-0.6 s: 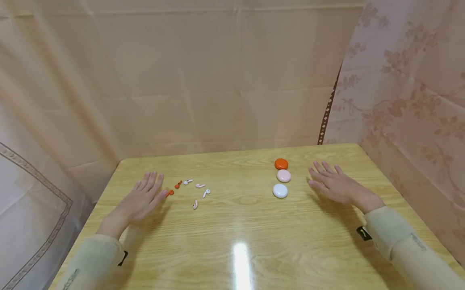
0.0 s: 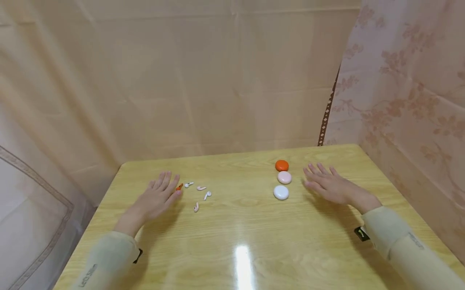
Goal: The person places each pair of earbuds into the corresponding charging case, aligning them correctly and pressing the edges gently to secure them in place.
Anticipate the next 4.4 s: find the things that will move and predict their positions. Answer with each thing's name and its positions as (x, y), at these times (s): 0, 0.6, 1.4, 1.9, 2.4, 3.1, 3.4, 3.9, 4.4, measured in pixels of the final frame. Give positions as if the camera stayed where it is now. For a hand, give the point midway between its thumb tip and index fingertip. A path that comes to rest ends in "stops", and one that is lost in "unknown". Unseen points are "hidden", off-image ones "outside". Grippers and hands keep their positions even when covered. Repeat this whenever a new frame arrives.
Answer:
white charging case: (281, 193) (281, 193) (281, 193) (281, 193) (277, 196) (261, 201) stops
right hand: (306, 176) (300, 178) (286, 189) (285, 197) (279, 199) (263, 204) stops

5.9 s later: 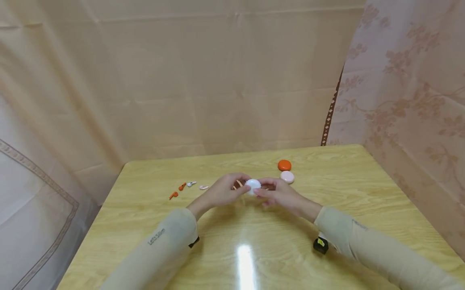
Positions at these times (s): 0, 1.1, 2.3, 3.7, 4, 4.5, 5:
left hand: (252, 186) (251, 184) (249, 181) (252, 181) (251, 179) (251, 176) (251, 174)

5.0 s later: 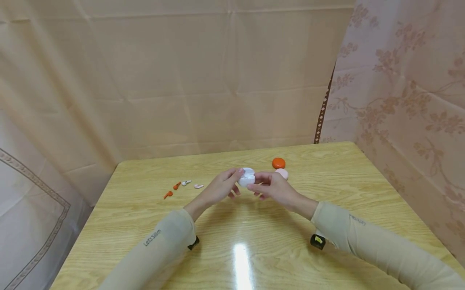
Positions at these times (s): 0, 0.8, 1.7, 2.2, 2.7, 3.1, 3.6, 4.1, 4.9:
white earbud: (205, 192) (205, 192) (205, 192) (205, 192) (205, 192) (207, 192) hidden hidden (215, 180)
left hand: (246, 172) (240, 175) (216, 177) (203, 184) (204, 189) (210, 193) (210, 190) (211, 191) (218, 181)

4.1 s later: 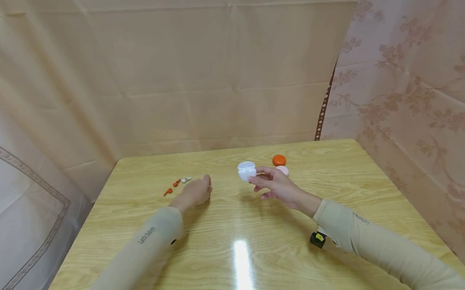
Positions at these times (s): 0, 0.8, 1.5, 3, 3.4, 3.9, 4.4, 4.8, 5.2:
white earbud: hidden (214, 177) (225, 179) (230, 171) (228, 174) (230, 172) (232, 168) (234, 171) (234, 171)
left hand: (211, 188) (218, 178) (230, 182) (236, 174) (235, 177) (236, 174) (238, 171) (240, 173) (241, 173)

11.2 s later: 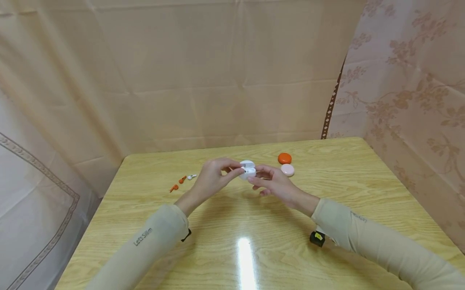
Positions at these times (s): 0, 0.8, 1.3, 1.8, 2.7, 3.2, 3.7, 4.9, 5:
left hand: (244, 171) (242, 171) (242, 173) (226, 173) (193, 181) (194, 178) (192, 181) stops

